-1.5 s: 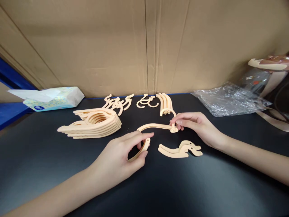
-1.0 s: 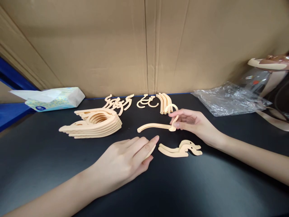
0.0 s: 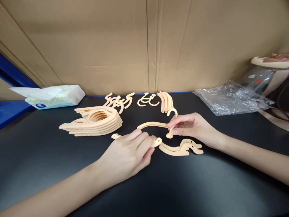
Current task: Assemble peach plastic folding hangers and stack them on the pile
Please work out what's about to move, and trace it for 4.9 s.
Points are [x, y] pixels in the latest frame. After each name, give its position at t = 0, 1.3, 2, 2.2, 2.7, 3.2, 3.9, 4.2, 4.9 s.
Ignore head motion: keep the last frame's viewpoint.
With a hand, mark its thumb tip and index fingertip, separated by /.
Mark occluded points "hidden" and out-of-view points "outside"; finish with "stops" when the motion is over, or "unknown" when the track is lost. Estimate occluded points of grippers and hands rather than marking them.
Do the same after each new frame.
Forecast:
peach plastic hanger hook: [175, 120] [174, 121] [172, 126] [173, 123] stops
curved peach hanger arm: [138, 145] [146, 141] [147, 143] [146, 142] [146, 143] [145, 141] [144, 142] [143, 143] [142, 145]
left hand: [152, 146]/[153, 144] [153, 145]/[163, 136] [151, 148]/[165, 142] [150, 146]/[164, 140] [150, 148]/[163, 141] [149, 147]/[163, 140] [150, 145]/[161, 139] [149, 145]/[160, 139] [147, 145]/[159, 138]
right hand: [171, 133]/[167, 128] [173, 134]/[169, 131] [170, 136]/[168, 135] [172, 135]/[170, 134] [172, 137]/[169, 136] [171, 139]/[168, 138] [167, 134]/[168, 137] [167, 133]/[167, 135] [166, 132]/[166, 135]

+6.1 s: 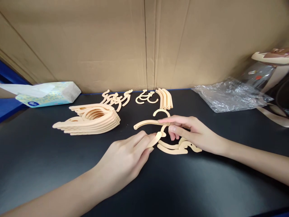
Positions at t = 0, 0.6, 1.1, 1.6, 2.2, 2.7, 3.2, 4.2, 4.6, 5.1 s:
peach plastic hanger hook: [168, 121] [156, 115] [154, 114] [152, 113] [150, 112] [148, 114] [142, 115] [141, 115] [146, 117] [149, 118]
curved peach hanger arm: [142, 148] [140, 147] [138, 147] [136, 148] [135, 149] [132, 149] [130, 152] [124, 155] [125, 158] [125, 159]
curved peach hanger arm: [153, 122] [153, 122] [153, 122] [153, 122] [153, 122] [164, 126] [166, 127] [167, 135] stops
notched peach hanger end piece: [182, 149] [182, 161] [178, 158] [173, 160] [170, 160] stops
notched peach hanger end piece: [179, 144] [178, 148] [176, 154] [172, 155] [169, 154] stops
left hand: [149, 146]/[157, 138] [152, 146]/[153, 123] [151, 145]/[154, 123] [149, 143]/[152, 123] [150, 141]/[152, 124] [148, 133]/[149, 125] [148, 132]/[149, 129] [145, 125]/[153, 130] [148, 128]/[156, 131] [149, 131]/[157, 136]
right hand: [170, 128]/[159, 123] [169, 154]/[171, 145] [168, 165]/[165, 157] [167, 174]/[162, 155] [166, 156]/[160, 150] [168, 129]/[176, 129] [169, 128]/[164, 126] [169, 137]/[167, 134] stops

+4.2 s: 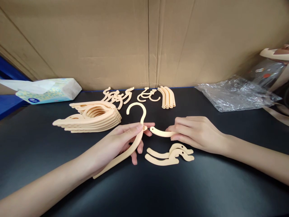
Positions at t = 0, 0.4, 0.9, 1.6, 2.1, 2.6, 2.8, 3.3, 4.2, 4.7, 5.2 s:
peach plastic hanger hook: [144, 113] [149, 115] [151, 117] [153, 119] [154, 120] [155, 118] [155, 117] [156, 117] [158, 118] [157, 120] [159, 122]
curved peach hanger arm: [126, 154] [126, 158] [126, 158] [127, 159] [127, 160] [130, 157] [131, 156] [135, 155] [136, 154] [135, 155] [134, 157]
curved peach hanger arm: [171, 134] [170, 134] [171, 133] [171, 137] [172, 139] [174, 140] [174, 139] [174, 138] [175, 138] [172, 126] [166, 120]
left hand: [147, 124]/[155, 129] [151, 127]/[158, 130] [152, 130]/[160, 135] [153, 132]/[161, 134] [157, 136]/[158, 144] [156, 134]/[161, 137] [155, 133]/[160, 134] [157, 133]/[155, 151] [158, 135]/[152, 153] [156, 136]/[152, 151] [157, 138]/[157, 153]
right hand: [172, 137]/[169, 133] [170, 136]/[168, 131] [170, 137]/[169, 132] [168, 138]/[171, 135] [165, 143]/[173, 141] [167, 144]/[176, 144] [166, 143]/[176, 144] [166, 142]/[177, 143] [166, 141]/[179, 144] [170, 134]/[171, 132] [169, 138]/[161, 128]

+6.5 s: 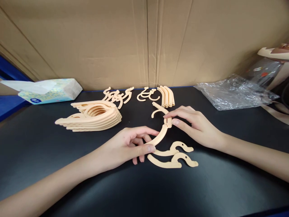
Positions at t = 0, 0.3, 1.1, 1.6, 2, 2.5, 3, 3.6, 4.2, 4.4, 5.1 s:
peach plastic hanger hook: [162, 113] [161, 111] [159, 111] [157, 115] [158, 116] [159, 117] [165, 119] [167, 121] [172, 124] stops
curved peach hanger arm: [147, 145] [146, 141] [149, 138] [152, 136] [155, 134] [159, 134] [168, 132] [172, 134] [177, 134] stops
curved peach hanger arm: [163, 110] [163, 109] [160, 109] [158, 114] [160, 114] [160, 116] [165, 117] [168, 118] [171, 118] stops
left hand: [159, 147]/[162, 138] [156, 143]/[157, 138] [147, 140]/[155, 139] [148, 137]/[152, 133] [147, 135]/[150, 129] [147, 135]/[150, 130] [147, 136]/[151, 131] [151, 145]/[159, 145] [162, 173]/[168, 160] [161, 171]/[164, 163] [157, 166]/[158, 167]
right hand: [171, 120]/[165, 120] [171, 119]/[165, 119] [169, 122]/[164, 122] [168, 125]/[165, 124] [170, 123]/[168, 123] [173, 119]/[169, 122] [180, 116]/[169, 121] [177, 118]/[168, 121] [178, 118]/[169, 122] [177, 118]/[169, 122] [175, 118]/[169, 122]

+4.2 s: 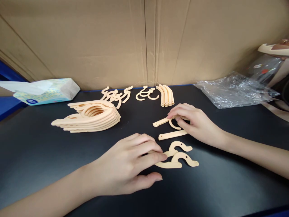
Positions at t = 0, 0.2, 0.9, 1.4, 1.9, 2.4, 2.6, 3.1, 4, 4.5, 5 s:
notched peach hanger end piece: [175, 162] [175, 164] [174, 165] [174, 163] [173, 156] [171, 160] [172, 161] [164, 136] [154, 126] [155, 125] [152, 137]
notched peach hanger end piece: [172, 150] [171, 151] [168, 153] stops
left hand: [162, 173]/[168, 160] [160, 171]/[164, 164] [156, 167]/[158, 168] [157, 164]/[159, 165] [153, 146]/[152, 152] [155, 153]/[160, 151] [156, 155]/[162, 152] [147, 141]/[156, 138] [134, 126]/[148, 122] [135, 124]/[149, 121] [161, 146]/[159, 133]
right hand: [178, 117]/[169, 121] [176, 117]/[169, 121] [174, 117]/[169, 121] [174, 117]/[169, 121] [174, 118]/[169, 121] [174, 118]/[169, 121] [174, 117]/[169, 121] [176, 119]/[169, 121] [171, 127]/[162, 124] [170, 131]/[163, 130] [170, 142]/[166, 141]

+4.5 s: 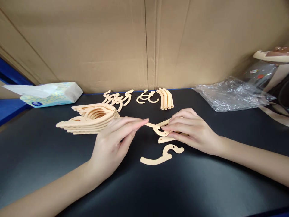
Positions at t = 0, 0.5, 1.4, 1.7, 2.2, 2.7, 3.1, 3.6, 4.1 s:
curved peach hanger arm: [169, 121] [171, 121] [169, 121] [169, 119] [171, 118] [171, 119] [172, 120] [174, 119] [174, 117]
notched peach hanger end piece: [155, 128] [152, 139] [144, 146] [145, 144] [151, 139] [150, 142] [151, 142] [150, 143] [154, 145]
left hand: [135, 127]/[149, 123] [160, 148]/[158, 136] [148, 146]/[149, 147] [149, 142]/[146, 147] [151, 141]/[148, 147] [158, 144]/[151, 145] [161, 142]/[149, 145] [161, 145]/[149, 146] [164, 146]/[151, 149]
right hand: [169, 133]/[163, 132] [169, 144]/[165, 143] [166, 141]/[164, 141] [167, 140]/[165, 140] [166, 140]/[166, 137] [167, 141]/[167, 139] [166, 140]/[169, 139] [167, 141]/[170, 141] [165, 146]/[169, 143]

